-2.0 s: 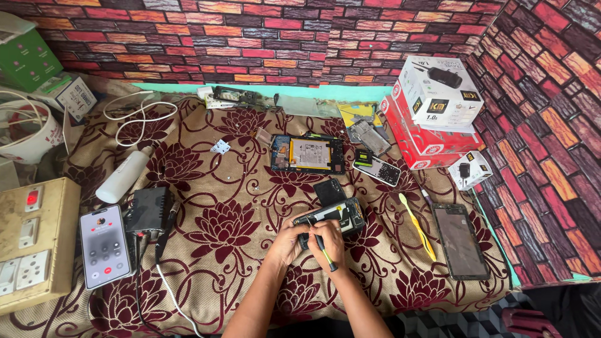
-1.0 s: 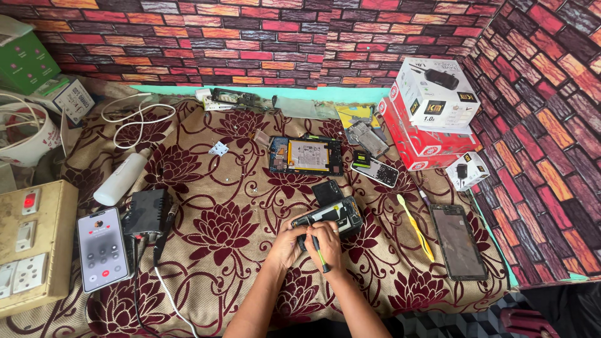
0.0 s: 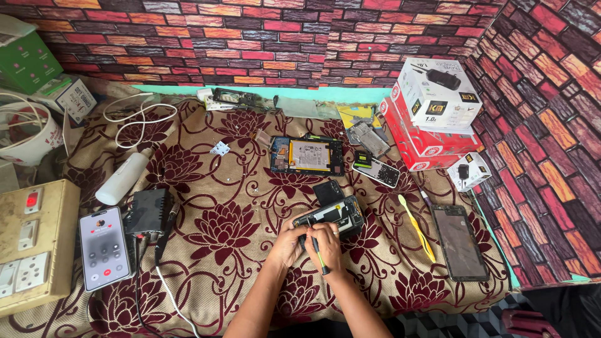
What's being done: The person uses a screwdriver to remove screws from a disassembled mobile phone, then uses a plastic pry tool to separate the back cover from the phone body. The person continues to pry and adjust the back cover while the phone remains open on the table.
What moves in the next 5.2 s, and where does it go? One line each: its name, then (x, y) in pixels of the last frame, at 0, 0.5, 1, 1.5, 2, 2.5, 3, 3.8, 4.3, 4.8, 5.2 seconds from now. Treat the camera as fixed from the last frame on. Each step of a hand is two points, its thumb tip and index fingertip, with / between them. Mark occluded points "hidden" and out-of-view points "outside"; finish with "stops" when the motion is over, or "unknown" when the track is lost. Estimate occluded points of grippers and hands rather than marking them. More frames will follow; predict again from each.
small black and yellow-green screwdriver: (318, 253) (325, 247) (313, 239) (324, 239) (324, 241) (313, 238) (328, 238) (306, 240) (309, 242) (348, 229) (353, 234)
right hand: (307, 234)/(312, 234) (315, 228)/(317, 220) (312, 225)/(317, 217) (317, 217)/(320, 215) (312, 224)/(314, 217) (309, 221)/(317, 215) (323, 218)/(322, 210) (318, 222)/(323, 210) (310, 220)/(320, 219) (337, 211)/(335, 210) (336, 217)/(332, 217)

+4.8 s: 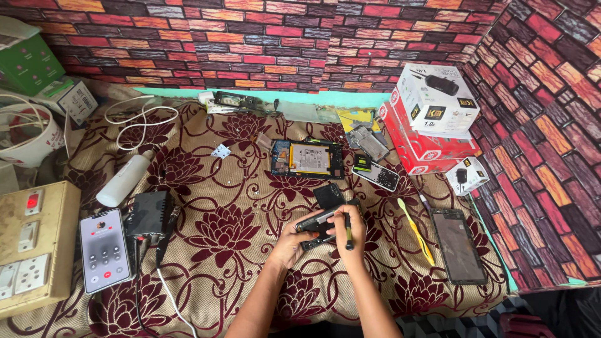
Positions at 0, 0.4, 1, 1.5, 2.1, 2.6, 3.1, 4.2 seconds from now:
opened black smartphone with exposed internals: (328, 224) (325, 220) (314, 210) (315, 211) (315, 212) (318, 213) (320, 213) (326, 219)
small black and yellow-green screwdriver: (348, 231) (353, 236) (377, 243) (365, 250) (348, 262) (345, 263) (339, 262) (347, 255)
left hand: (317, 239)/(321, 211) (314, 234)/(317, 207) (305, 225)/(305, 200) (305, 226)/(306, 201) (305, 226)/(307, 201) (308, 226)/(310, 203) (308, 228)/(311, 203) (315, 234)/(318, 207)
right hand: (337, 213)/(335, 212) (336, 219)/(332, 219) (359, 222)/(354, 222) (354, 235)/(348, 236) (338, 247)/(339, 243) (337, 245)/(337, 242) (340, 241)/(341, 241) (334, 233)/(329, 237)

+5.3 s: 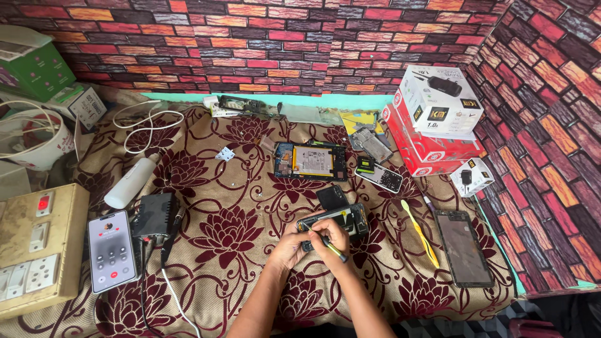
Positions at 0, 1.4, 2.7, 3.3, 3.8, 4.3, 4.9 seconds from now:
small black and yellow-green screwdriver: (332, 247) (326, 251) (324, 249) (322, 250) (319, 252) stops

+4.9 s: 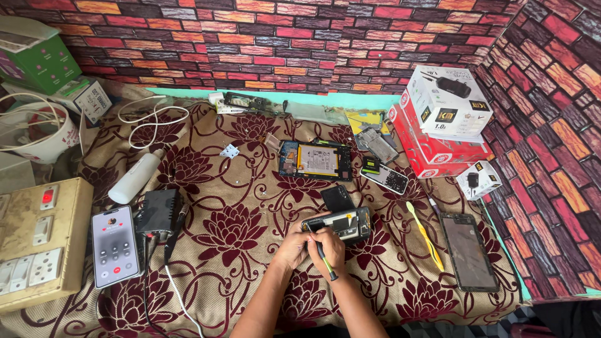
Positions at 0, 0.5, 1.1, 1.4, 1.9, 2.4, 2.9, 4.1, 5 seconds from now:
opened black smartphone with exposed internals: (336, 228) (339, 230) (337, 229) (336, 228) (336, 227) (333, 224) (333, 223) (316, 211) (317, 213)
small black and yellow-green screwdriver: (325, 259) (322, 262) (322, 263) (320, 263) (321, 261) (320, 259) (322, 257) (369, 269) (401, 259)
left hand: (318, 237)/(327, 215) (322, 234)/(330, 217) (317, 240)/(327, 217) (318, 238)/(327, 216) (318, 234)/(325, 214) (317, 231)/(323, 212) (317, 236)/(323, 212) (303, 225)/(303, 202) (305, 226)/(305, 206)
right hand: (309, 237)/(316, 238) (310, 236)/(315, 240) (308, 239)/(313, 242) (309, 238)/(314, 241) (309, 235)/(314, 239) (309, 234)/(313, 236) (312, 232)/(320, 230) (347, 252)/(348, 252) (391, 234)/(390, 231)

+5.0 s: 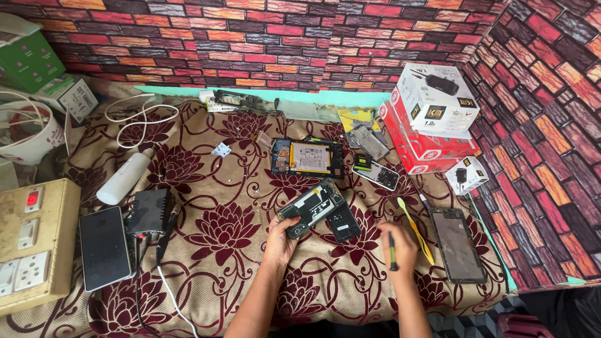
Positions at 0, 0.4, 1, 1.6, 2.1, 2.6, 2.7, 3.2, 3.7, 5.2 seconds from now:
opened black smartphone with exposed internals: (311, 208) (313, 209) (325, 224) (329, 228) (328, 228) (328, 229) (328, 228) (326, 223) stops
small black and yellow-green screwdriver: (393, 252) (391, 246) (333, 255) (326, 255) (328, 249) (321, 245) (320, 246) (389, 231) (389, 239) (316, 253)
left hand: (298, 221)/(298, 202) (299, 221)/(300, 199) (305, 214)/(306, 211) (309, 217)/(310, 216) (308, 217)/(309, 216) (309, 218)/(309, 216) (310, 220)/(311, 216) (312, 221)/(317, 207) (315, 227)/(317, 208) (309, 233)/(317, 209)
right hand: (383, 227)/(381, 224) (381, 222)/(385, 220) (322, 232)/(326, 231) (317, 235)/(314, 233) (317, 223)/(324, 223) (311, 223)/(311, 220) (312, 224)/(312, 222) (384, 203)/(386, 206) (373, 206)/(367, 203) (300, 234)/(306, 232)

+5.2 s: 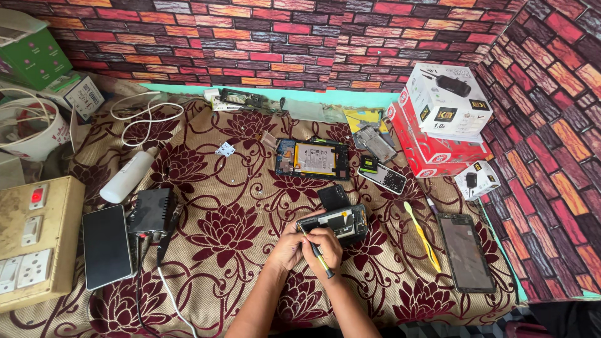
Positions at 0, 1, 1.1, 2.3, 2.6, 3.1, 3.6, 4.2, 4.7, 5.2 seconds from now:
small black and yellow-green screwdriver: (320, 258) (324, 256) (323, 257) (321, 256) (328, 253) (367, 247) stops
left hand: (313, 237)/(322, 213) (314, 236)/(320, 211) (314, 235)/(320, 211) (312, 234)/(318, 209) (313, 235)/(317, 208) (311, 235)/(315, 207) (293, 217)/(296, 204) (102, 262)/(93, 252) (93, 290)/(81, 266) (99, 309)/(88, 267)
right hand: (303, 238)/(310, 236) (312, 232)/(319, 235) (310, 233)/(318, 235) (307, 233)/(314, 233) (321, 230)/(324, 227) (352, 227)/(363, 226) stops

